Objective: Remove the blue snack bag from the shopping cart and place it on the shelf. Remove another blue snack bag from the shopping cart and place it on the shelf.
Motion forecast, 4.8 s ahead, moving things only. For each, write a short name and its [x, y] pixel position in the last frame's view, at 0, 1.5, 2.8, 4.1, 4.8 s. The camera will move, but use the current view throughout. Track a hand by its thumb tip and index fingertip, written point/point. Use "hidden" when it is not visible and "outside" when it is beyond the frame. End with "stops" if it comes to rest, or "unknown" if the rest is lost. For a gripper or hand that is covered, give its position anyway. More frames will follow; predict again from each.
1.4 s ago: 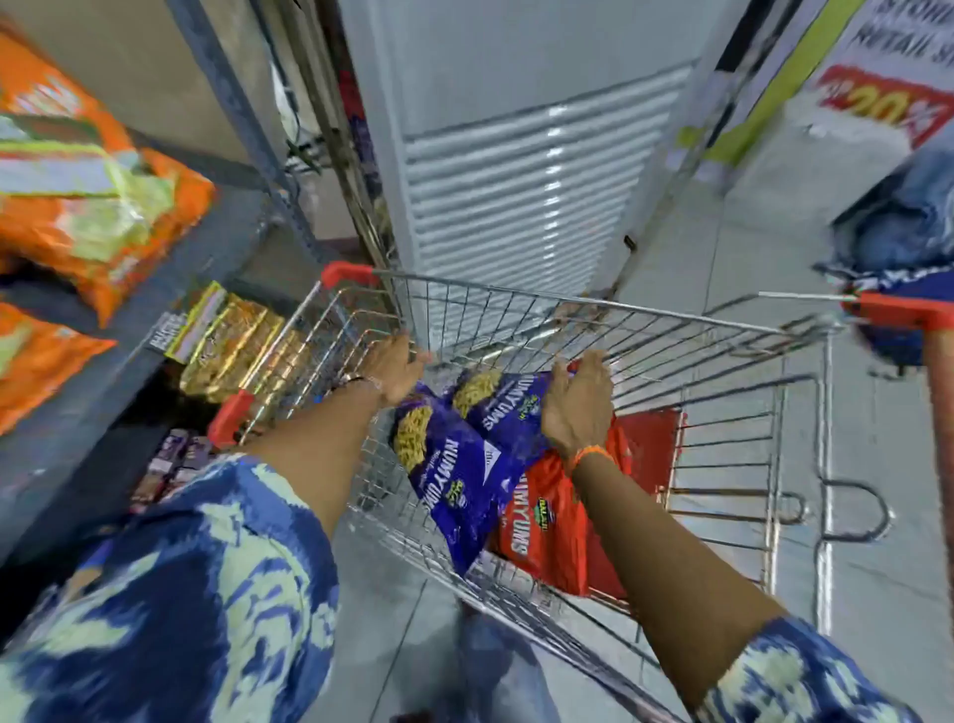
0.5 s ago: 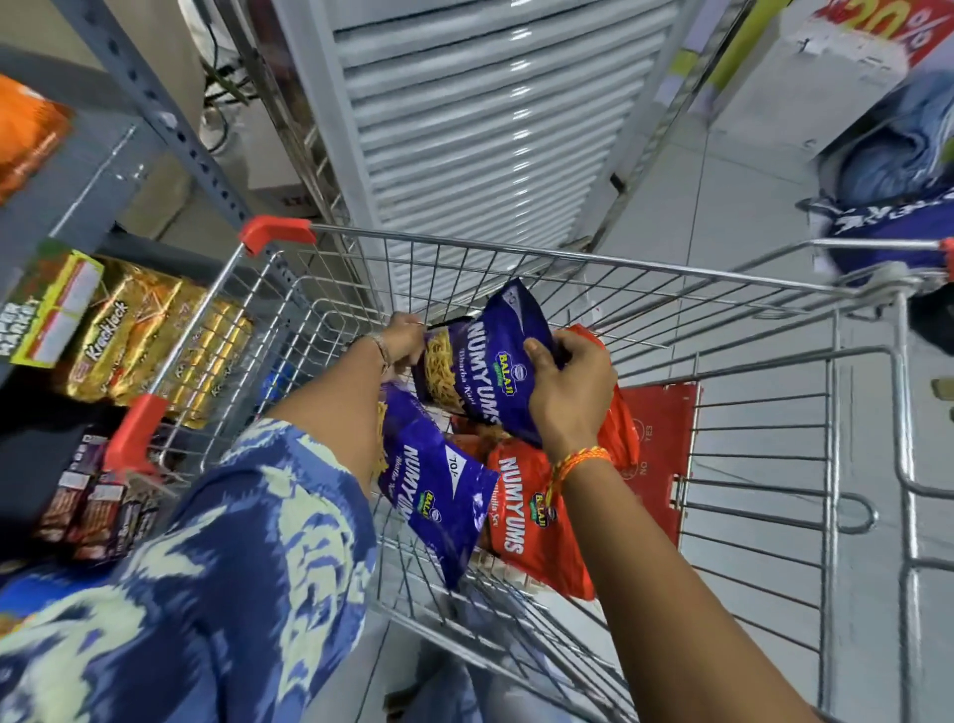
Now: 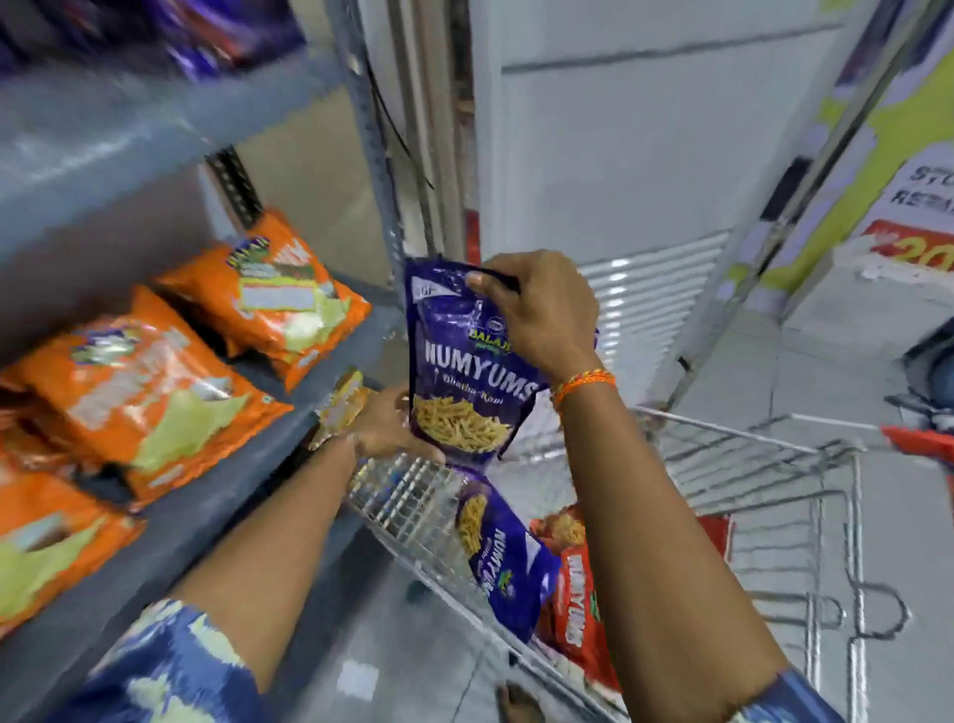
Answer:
blue Numyums snack bag: [504, 555] [504, 555] [504, 555] [458, 419] outside
left hand: [447, 455]/[443, 393] outside [475, 498]/[458, 436] [383, 329]/[383, 329] unknown

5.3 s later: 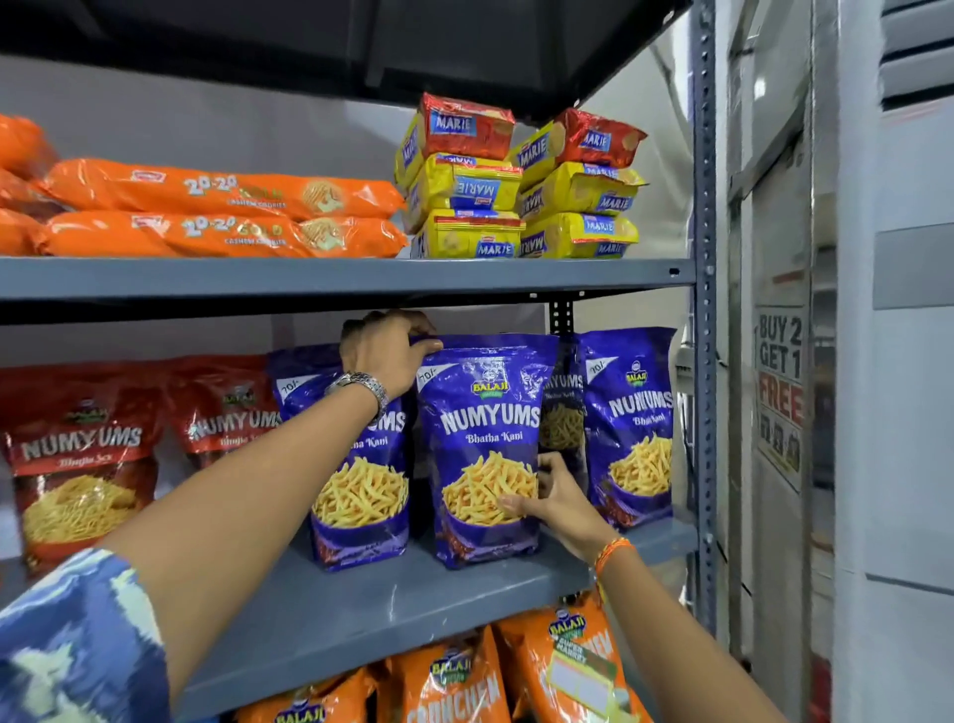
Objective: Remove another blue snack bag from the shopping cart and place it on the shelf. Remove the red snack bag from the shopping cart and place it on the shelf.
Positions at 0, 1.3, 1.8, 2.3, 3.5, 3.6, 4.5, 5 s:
blue Numyums snack bag: [484, 447] [496, 468] stops
red Numyums snack bag: outside outside outside outside outside outside [227, 485] [216, 467]
left hand: [441, 337]/[429, 336] [581, 590]/[579, 549] outside outside outside outside [162, 625]/[143, 560] [168, 575]/[150, 541]
right hand: [502, 507]/[527, 473] outside/[745, 673] outside outside outside [801, 704]/[798, 689] [210, 371]/[224, 356] [174, 370]/[185, 361]

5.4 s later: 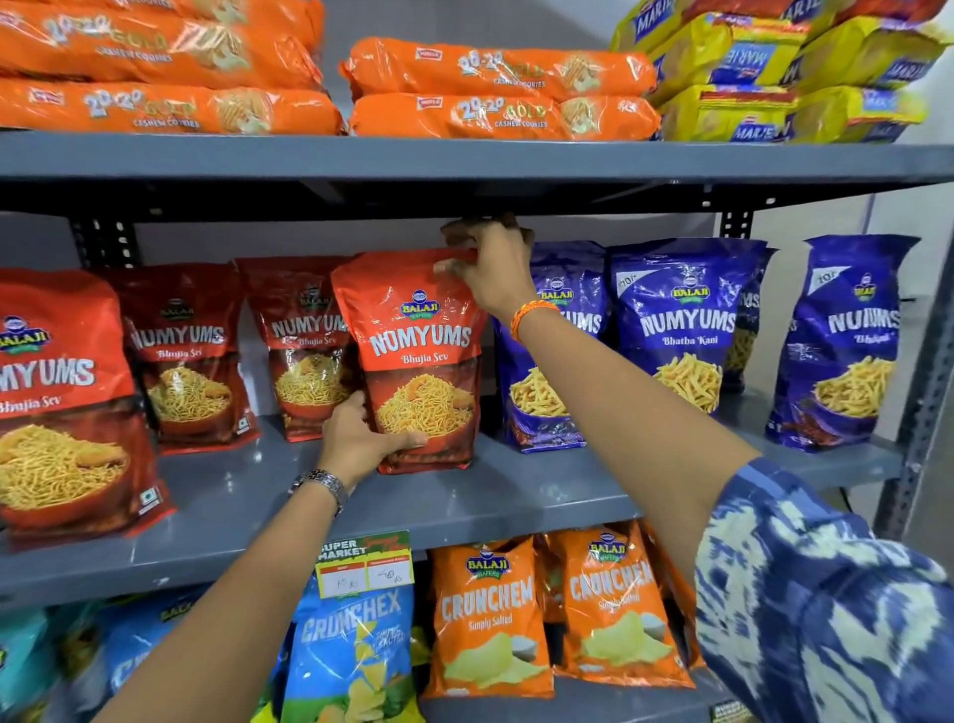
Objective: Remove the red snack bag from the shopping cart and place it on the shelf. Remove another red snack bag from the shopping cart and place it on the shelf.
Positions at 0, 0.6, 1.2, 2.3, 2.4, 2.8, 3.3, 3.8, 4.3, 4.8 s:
red Numyums snack bag: [417, 361] [396, 361] [396, 361] [396, 361] [396, 361] [396, 361] [396, 361] [396, 361] [396, 361] [433, 361]
red Numyums snack bag: outside outside outside outside outside outside [878, 647] [528, 410] [268, 373] [278, 384]
left hand: [432, 439]/[388, 401] [610, 521]/[546, 432] outside outside outside outside outside/[765, 681] [519, 570]/[466, 480] [301, 488]/[226, 428] [293, 496]/[226, 436]
right hand: [436, 262]/[450, 234] [724, 423]/[744, 389] outside outside outside outside outside [609, 265]/[593, 290] [311, 228]/[321, 252] [417, 436]/[482, 394]

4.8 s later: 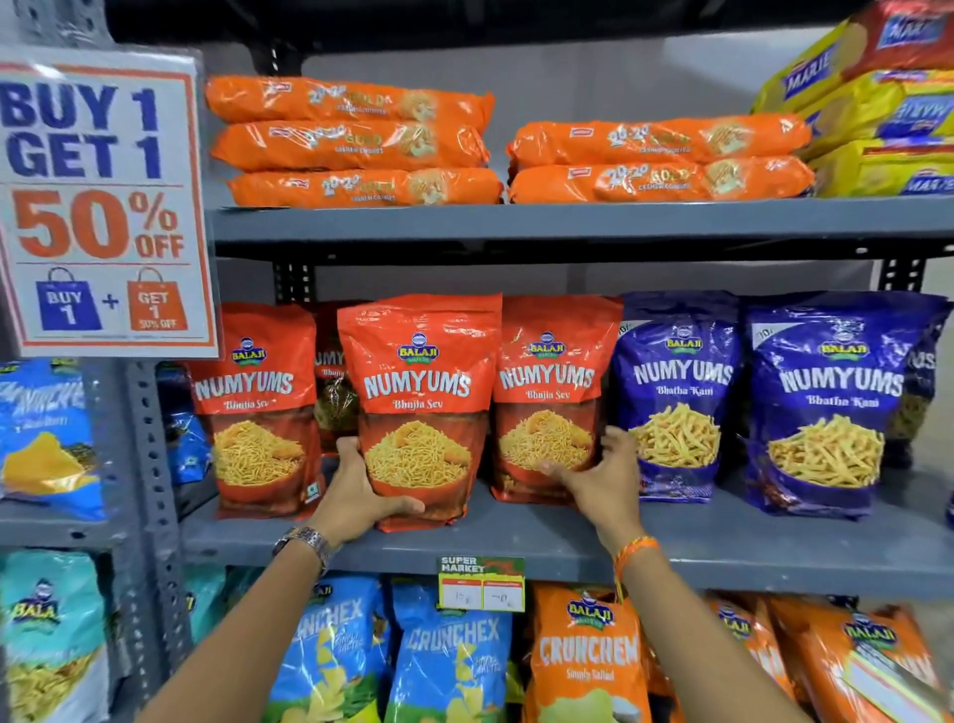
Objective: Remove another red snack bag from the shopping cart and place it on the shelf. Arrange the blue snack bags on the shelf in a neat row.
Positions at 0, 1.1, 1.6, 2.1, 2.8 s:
blue Numyums snack bag: [674, 395] [674, 395] [674, 395] [672, 393] [712, 410]
blue Numyums snack bag: [832, 402] [832, 402] [832, 402] [851, 404] [895, 415]
red Numyums snack bag: [419, 405] [402, 405] stops
left hand: [426, 506]/[375, 446] [412, 505]/[363, 441] [691, 549]/[638, 457] [694, 470]/[603, 425] [738, 504]/[667, 454]
right hand: [536, 467]/[598, 434] [555, 491]/[585, 449] [754, 469]/[853, 451] [789, 478]/[897, 429] [830, 492]/[944, 440]

